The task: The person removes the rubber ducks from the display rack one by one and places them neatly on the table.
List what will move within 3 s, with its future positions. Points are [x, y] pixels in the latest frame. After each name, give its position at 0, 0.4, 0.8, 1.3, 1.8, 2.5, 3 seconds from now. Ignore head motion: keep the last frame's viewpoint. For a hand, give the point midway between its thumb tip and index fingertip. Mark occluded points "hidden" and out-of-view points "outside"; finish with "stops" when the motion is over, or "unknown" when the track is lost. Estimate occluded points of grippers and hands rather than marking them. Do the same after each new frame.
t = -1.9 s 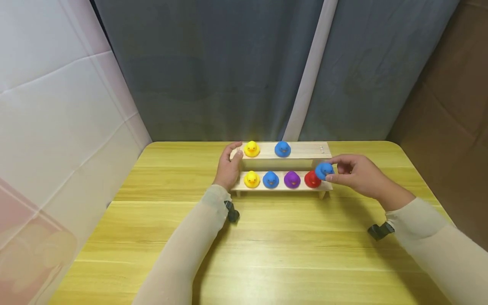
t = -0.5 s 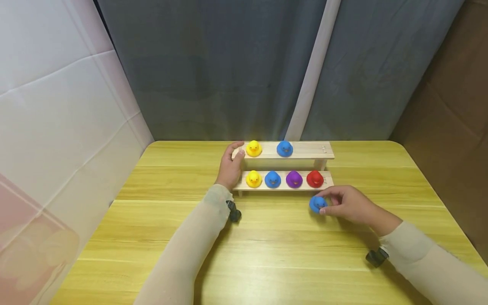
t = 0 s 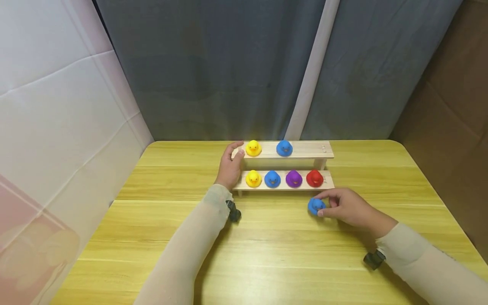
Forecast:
right hand: [304, 206] [302, 207] [302, 208] [304, 209] [303, 204] [298, 169] [289, 152]

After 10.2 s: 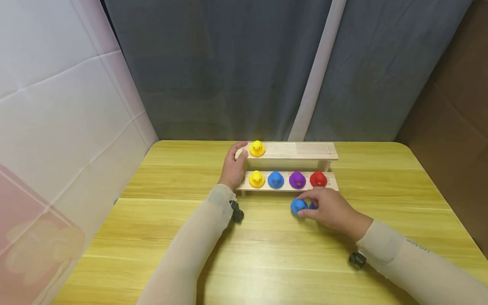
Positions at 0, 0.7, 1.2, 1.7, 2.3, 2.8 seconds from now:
right hand: [286, 209] [286, 209] [286, 209] [286, 209] [282, 183] [272, 167]

